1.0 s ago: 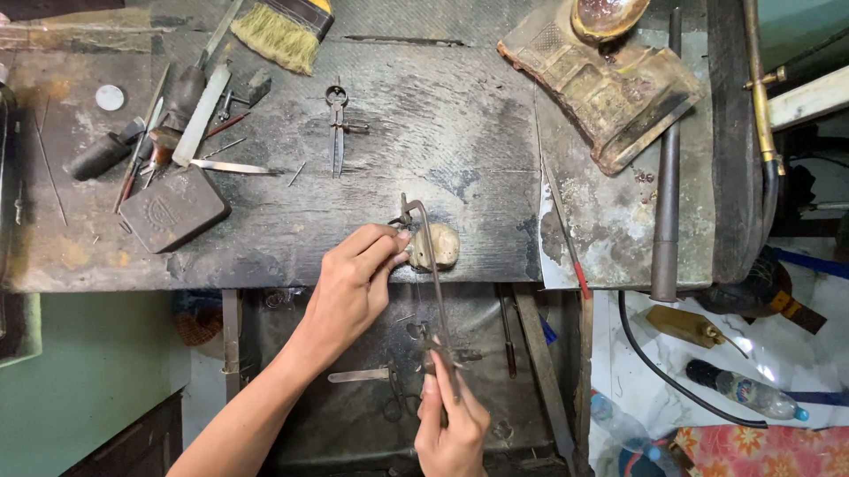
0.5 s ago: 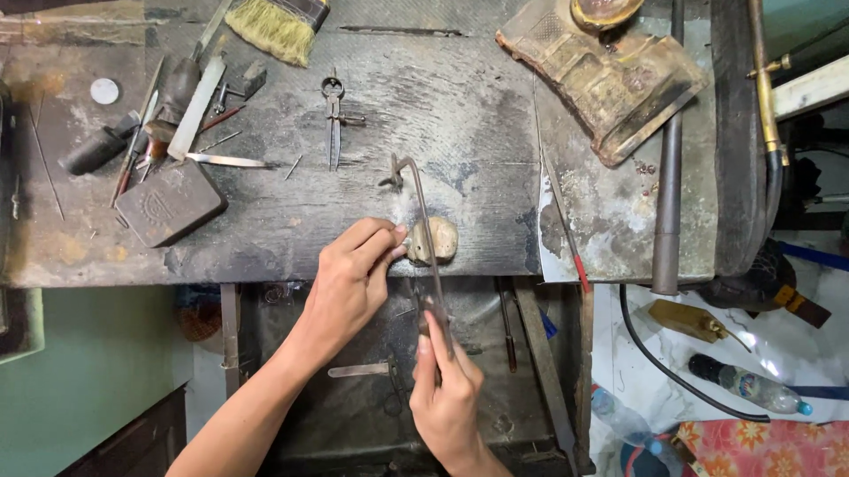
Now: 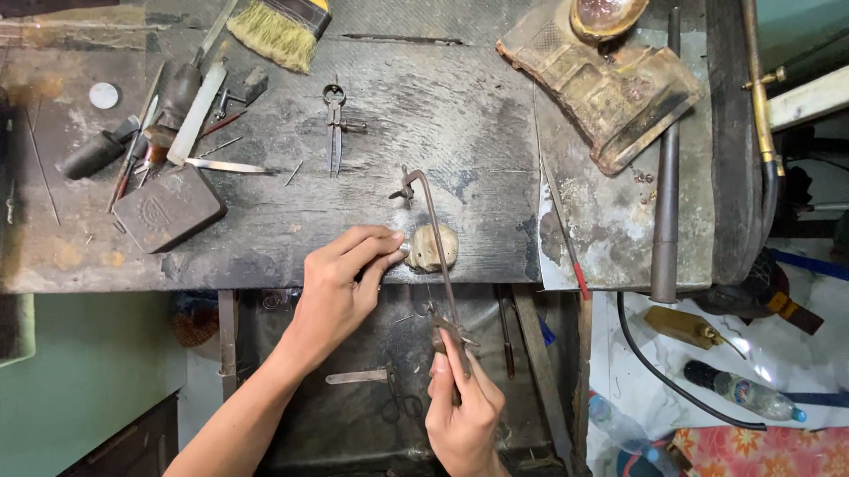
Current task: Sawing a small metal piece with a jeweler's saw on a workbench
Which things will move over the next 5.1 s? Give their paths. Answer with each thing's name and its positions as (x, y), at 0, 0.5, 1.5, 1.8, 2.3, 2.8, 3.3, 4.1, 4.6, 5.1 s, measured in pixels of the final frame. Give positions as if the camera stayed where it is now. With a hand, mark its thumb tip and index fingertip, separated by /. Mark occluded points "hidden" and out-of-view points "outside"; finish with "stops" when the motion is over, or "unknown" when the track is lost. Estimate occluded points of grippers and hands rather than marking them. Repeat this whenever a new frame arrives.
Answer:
jeweler's saw: (444, 272) (434, 257) (433, 261) (436, 278) (429, 254) (439, 286) (430, 251) (439, 289) (434, 251) (440, 290)
right hand: (442, 361)/(442, 332) (431, 349)/(432, 318) (426, 351)/(431, 318) (432, 369)/(437, 336) (422, 344)/(425, 309) (432, 379)/(437, 347) (423, 338)/(426, 306) (431, 383)/(434, 351) (424, 339)/(431, 309) (428, 379)/(435, 350)

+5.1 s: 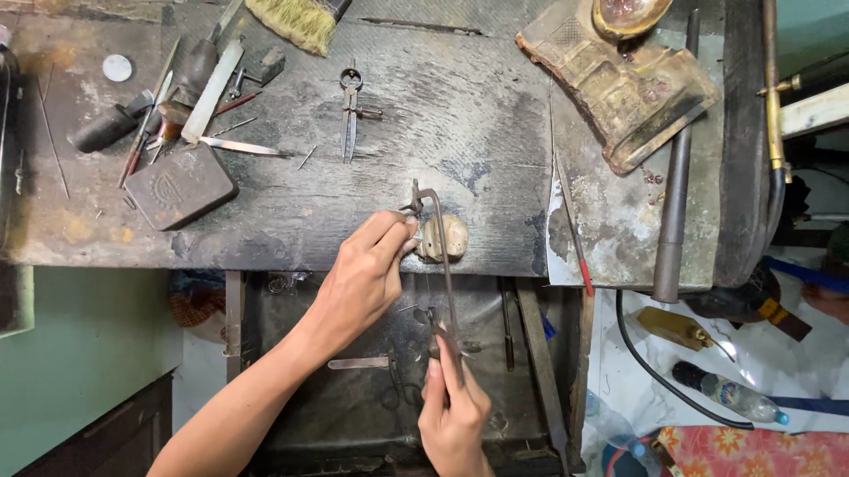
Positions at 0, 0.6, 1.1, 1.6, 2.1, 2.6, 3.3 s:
jeweler's saw: (448, 281) (442, 279) (485, 250) (492, 250) stops
small silver metal ring: (414, 235) (413, 235) (420, 245) (410, 242) (398, 240) (403, 250) (406, 255)
left hand: (407, 238)/(411, 245) (405, 238)/(407, 249) (413, 252)/(419, 237) (408, 256)/(405, 229) (408, 255)/(398, 247) (414, 266)/(391, 259) (418, 273)/(409, 245)
right hand: (433, 368)/(441, 339) (426, 359)/(436, 331) (469, 329)/(474, 305) (467, 323)/(474, 300) stops

